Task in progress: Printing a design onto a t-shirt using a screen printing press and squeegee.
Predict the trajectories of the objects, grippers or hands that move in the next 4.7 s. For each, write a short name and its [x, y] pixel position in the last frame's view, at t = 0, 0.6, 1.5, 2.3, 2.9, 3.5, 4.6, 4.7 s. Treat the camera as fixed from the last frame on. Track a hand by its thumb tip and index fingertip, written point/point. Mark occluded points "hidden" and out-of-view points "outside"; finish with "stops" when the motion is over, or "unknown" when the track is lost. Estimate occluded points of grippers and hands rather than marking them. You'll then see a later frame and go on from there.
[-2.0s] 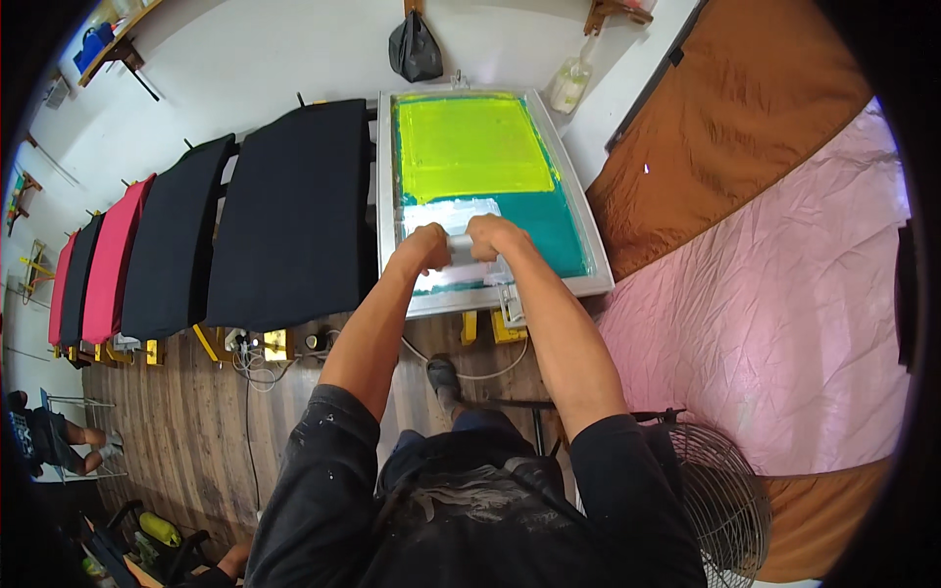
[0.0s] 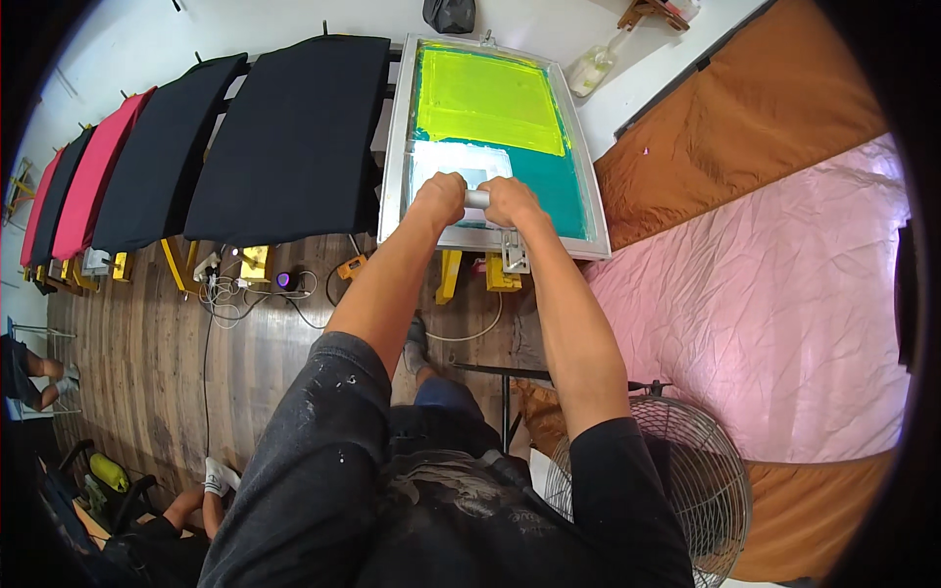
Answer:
aluminium printing screen with green and yellow mesh: [493, 143] [493, 143] [492, 147] [495, 146] [485, 138] [323, 120] [309, 123] [304, 129]
metal-handled squeegee: [476, 198] [465, 239] [469, 245] [469, 245] [456, 261] [253, 241] [237, 227] [235, 230]
left hand: [451, 204]/[454, 198] [456, 271]/[459, 221] [385, 208]/[376, 241] [382, 203]/[386, 235] [351, 197]/[356, 229] [186, 193]/[201, 215] [190, 202]/[205, 219] [191, 207]/[206, 226]
right hand: [495, 211]/[479, 199] [484, 268]/[482, 221] [597, 229]/[592, 247] [609, 226]/[597, 249] [621, 239]/[606, 264] [465, 219]/[466, 247] [443, 195]/[452, 221] [439, 195]/[447, 221]

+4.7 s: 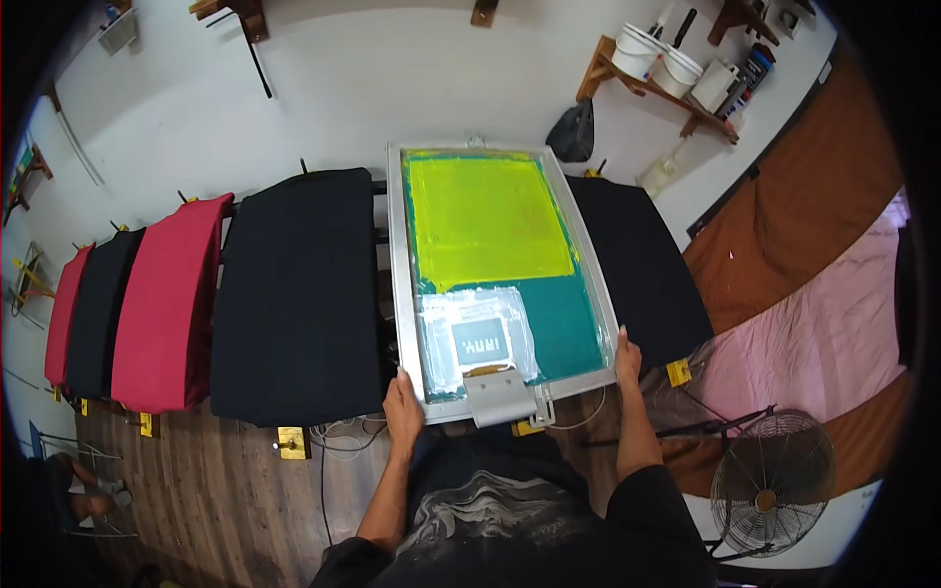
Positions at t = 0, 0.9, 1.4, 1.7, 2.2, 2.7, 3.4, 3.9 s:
metal-handled squeegee: [498, 395] [498, 389] [498, 389] [487, 392] [490, 361] [465, 331] [499, 307] [507, 362]
left hand: [402, 370]/[410, 386] [396, 374]/[406, 395] [450, 417]/[427, 373] [472, 428]/[481, 378] [468, 374]/[469, 363] [440, 343]/[452, 330] [480, 323]/[483, 313] [483, 375]/[487, 364]
right hand: [622, 327]/[616, 343] [616, 333]/[611, 347] [566, 379]/[568, 351] [499, 419]/[486, 384] [509, 369]/[495, 360] [487, 337]/[472, 328] [520, 318]/[506, 312] [530, 368]/[516, 362]

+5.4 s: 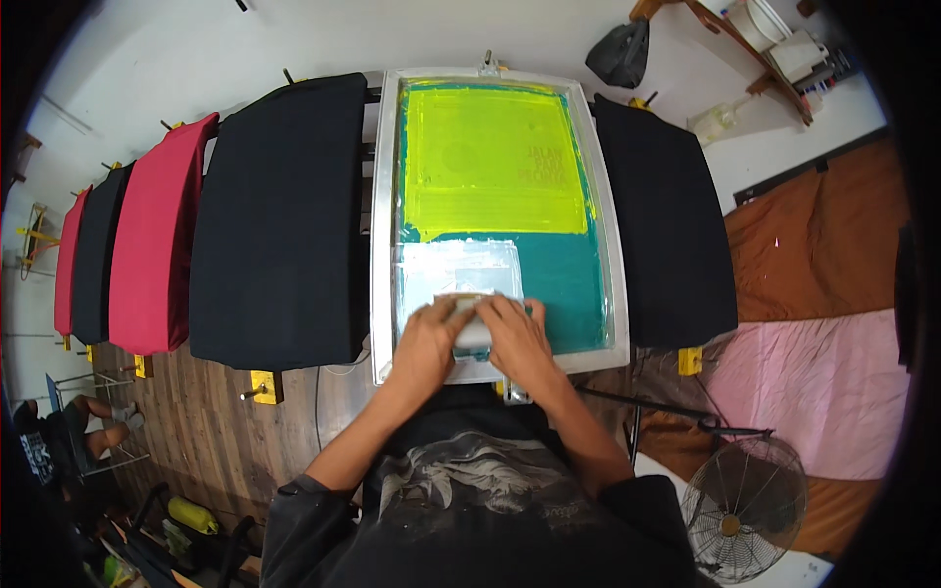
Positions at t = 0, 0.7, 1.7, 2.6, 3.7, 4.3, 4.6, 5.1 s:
metal-handled squeegee: [469, 323] [464, 330] [467, 306] [464, 356] [452, 265] [461, 347] [466, 291] [468, 351]
left hand: [442, 337]/[468, 303] [436, 345]/[456, 316] [437, 320]/[457, 293] [441, 365]/[454, 339] [424, 278]/[443, 257] [438, 360]/[452, 335] [439, 304]/[457, 285] [438, 366]/[460, 334]
right hand: [498, 338]/[480, 306] [495, 338]/[474, 315] [493, 313]/[479, 295] [492, 364]/[475, 336] [482, 272]/[467, 259] [491, 353]/[474, 333] [493, 301]/[478, 283] [498, 358]/[480, 334]

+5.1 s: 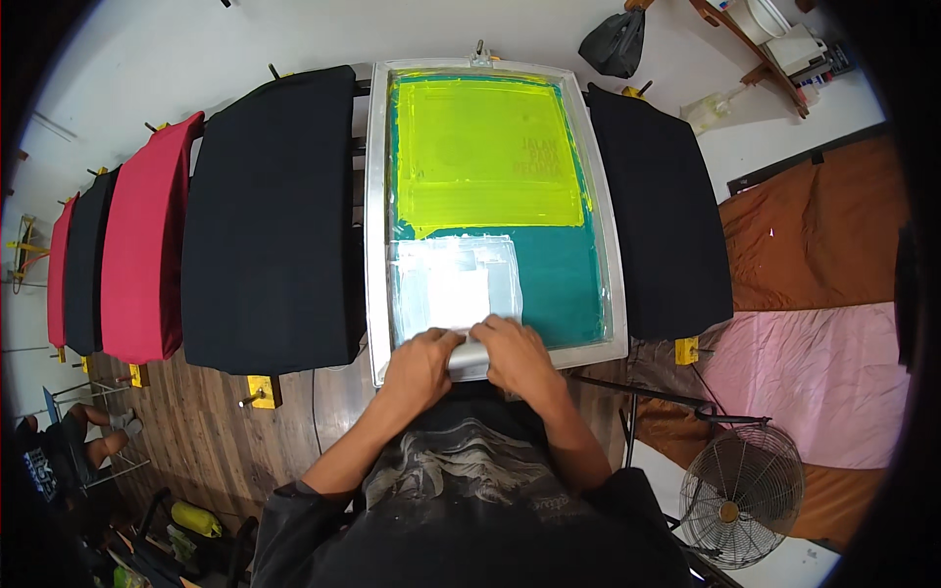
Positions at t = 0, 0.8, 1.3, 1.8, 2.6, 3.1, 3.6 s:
metal-handled squeegee: [468, 351] [468, 308] [468, 356] [480, 334] [467, 355] [466, 355] [465, 307]
left hand: [438, 367]/[458, 334] [437, 322]/[459, 297] [441, 368]/[458, 338] [452, 351]/[469, 321] [437, 368]/[456, 338] [437, 373]/[458, 341] [436, 321]/[453, 295]
right hand: [497, 356]/[479, 334] [495, 317]/[480, 296] [498, 360]/[479, 336] [505, 349]/[489, 317] [496, 360]/[476, 332] [493, 369]/[476, 336] [492, 316]/[474, 291]

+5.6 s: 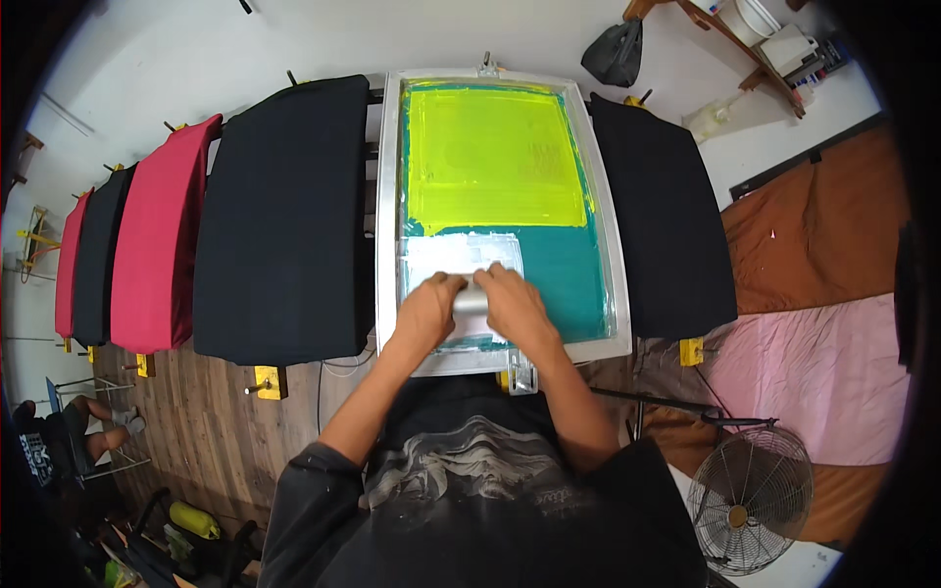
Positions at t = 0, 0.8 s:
metal-handled squeegee: [470, 297] [477, 341]
left hand: [447, 308]/[462, 288] [449, 349]/[465, 322]
right hand: [499, 303]/[484, 284] [504, 349]/[484, 319]

